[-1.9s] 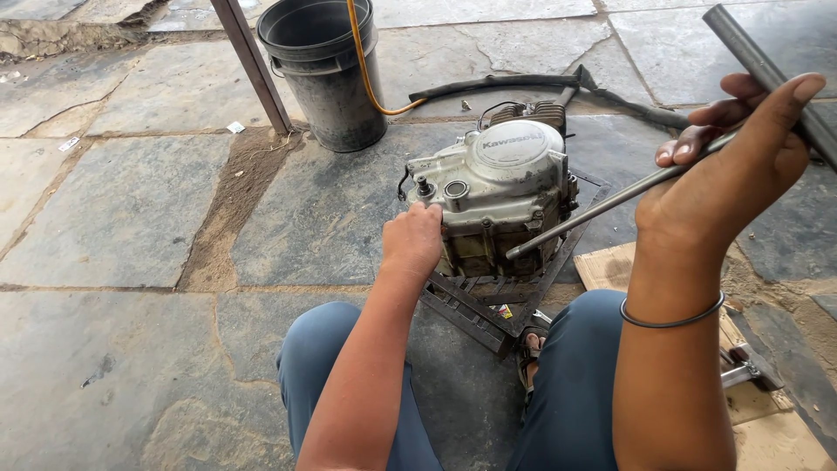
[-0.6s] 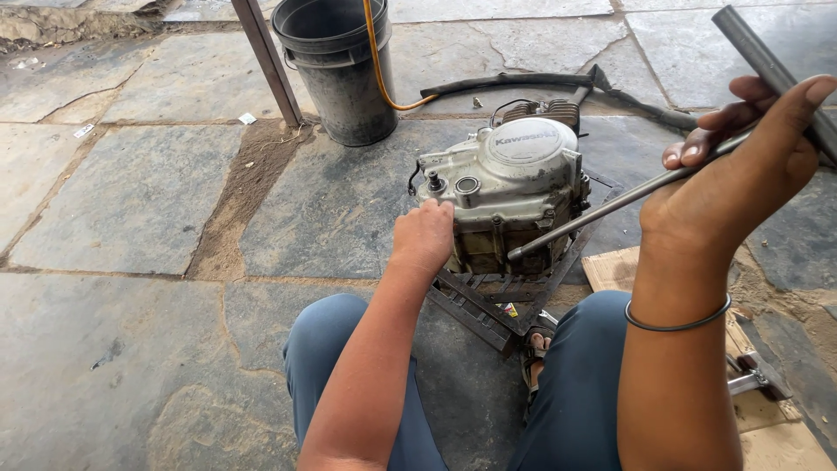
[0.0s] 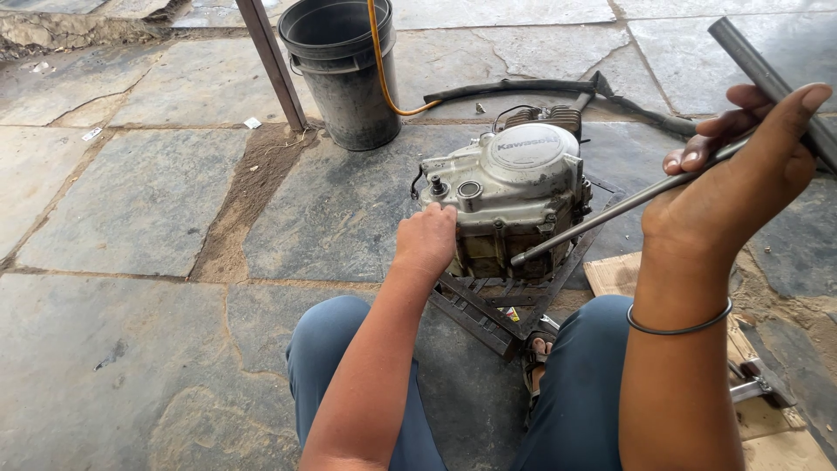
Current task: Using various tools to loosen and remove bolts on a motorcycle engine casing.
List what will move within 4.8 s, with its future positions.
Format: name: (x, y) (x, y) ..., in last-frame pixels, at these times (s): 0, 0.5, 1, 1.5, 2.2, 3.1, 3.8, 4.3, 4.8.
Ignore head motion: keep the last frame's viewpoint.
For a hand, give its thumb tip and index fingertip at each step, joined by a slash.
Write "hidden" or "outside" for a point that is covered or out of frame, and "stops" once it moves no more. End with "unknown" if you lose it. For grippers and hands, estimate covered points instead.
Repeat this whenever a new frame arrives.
metal T-handle socket wrench: (668, 183) (664, 183) (659, 184) (667, 183) (667, 184) (677, 182) (674, 185) (661, 166) (615, 119)
left hand: (443, 227)/(446, 221) (441, 225)/(446, 220) (442, 225)/(446, 219) (441, 226)/(446, 219) (441, 225)/(445, 219) (439, 226)/(444, 219) (443, 225)/(445, 220) (447, 185)/(431, 178) (472, 187)/(459, 179)
right hand: (801, 126)/(716, 130) (792, 129)/(708, 131) (776, 122)/(696, 131) (790, 123)/(709, 130) (790, 124)/(707, 131) (809, 120)/(720, 127) (810, 121)/(718, 131) (802, 93)/(724, 118) (812, 12)/(768, 59)

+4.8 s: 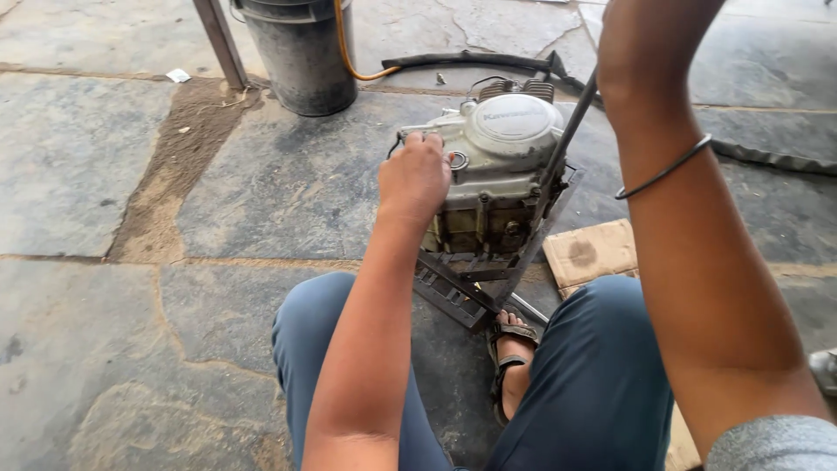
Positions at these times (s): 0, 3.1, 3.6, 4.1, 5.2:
metal T-handle socket wrench: (587, 94) hidden (564, 59) hidden (669, 52)

